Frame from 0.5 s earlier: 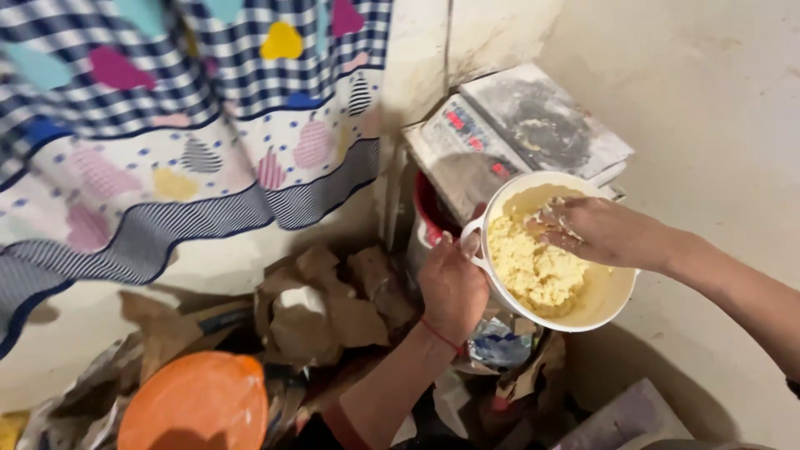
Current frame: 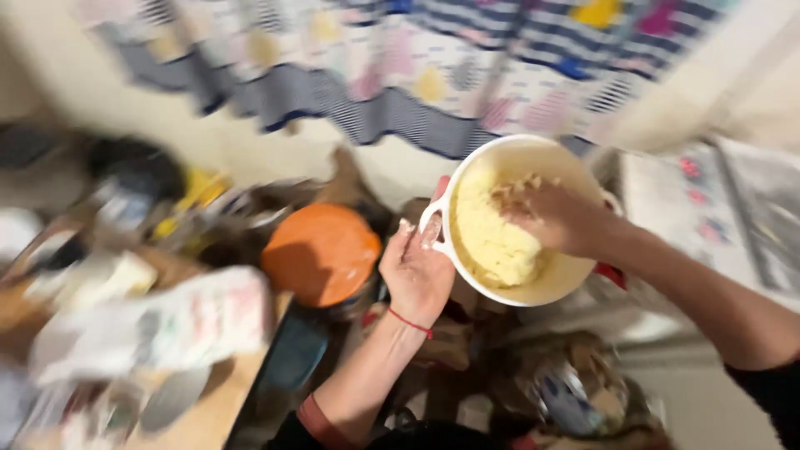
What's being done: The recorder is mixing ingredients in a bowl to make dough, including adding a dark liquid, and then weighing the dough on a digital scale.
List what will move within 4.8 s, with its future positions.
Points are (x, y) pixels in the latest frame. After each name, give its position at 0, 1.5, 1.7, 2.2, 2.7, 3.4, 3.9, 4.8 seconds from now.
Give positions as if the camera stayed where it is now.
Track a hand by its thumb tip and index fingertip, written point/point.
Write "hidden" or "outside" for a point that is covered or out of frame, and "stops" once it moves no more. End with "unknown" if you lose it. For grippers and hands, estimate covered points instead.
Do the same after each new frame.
white two-handled mixing bowl: (525, 221) outside outside outside outside outside outside outside
pale yellow dough lump: (498, 235) outside outside outside outside outside outside outside
left hand: (405, 222)/(444, 195) outside outside outside outside outside outside outside
right hand: (509, 215)/(502, 203) outside outside outside outside/(176, 443) outside/(188, 449) outside outside

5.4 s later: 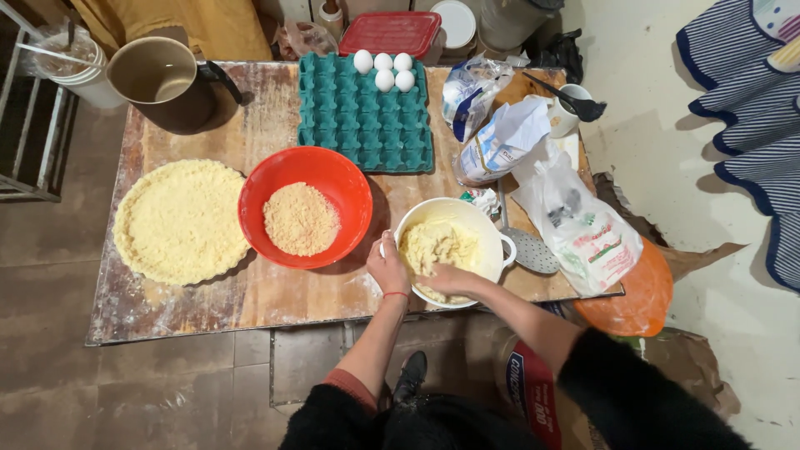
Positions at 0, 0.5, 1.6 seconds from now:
right hand: (417, 281)/(428, 275) (435, 232)/(437, 236) (457, 243)/(462, 243)

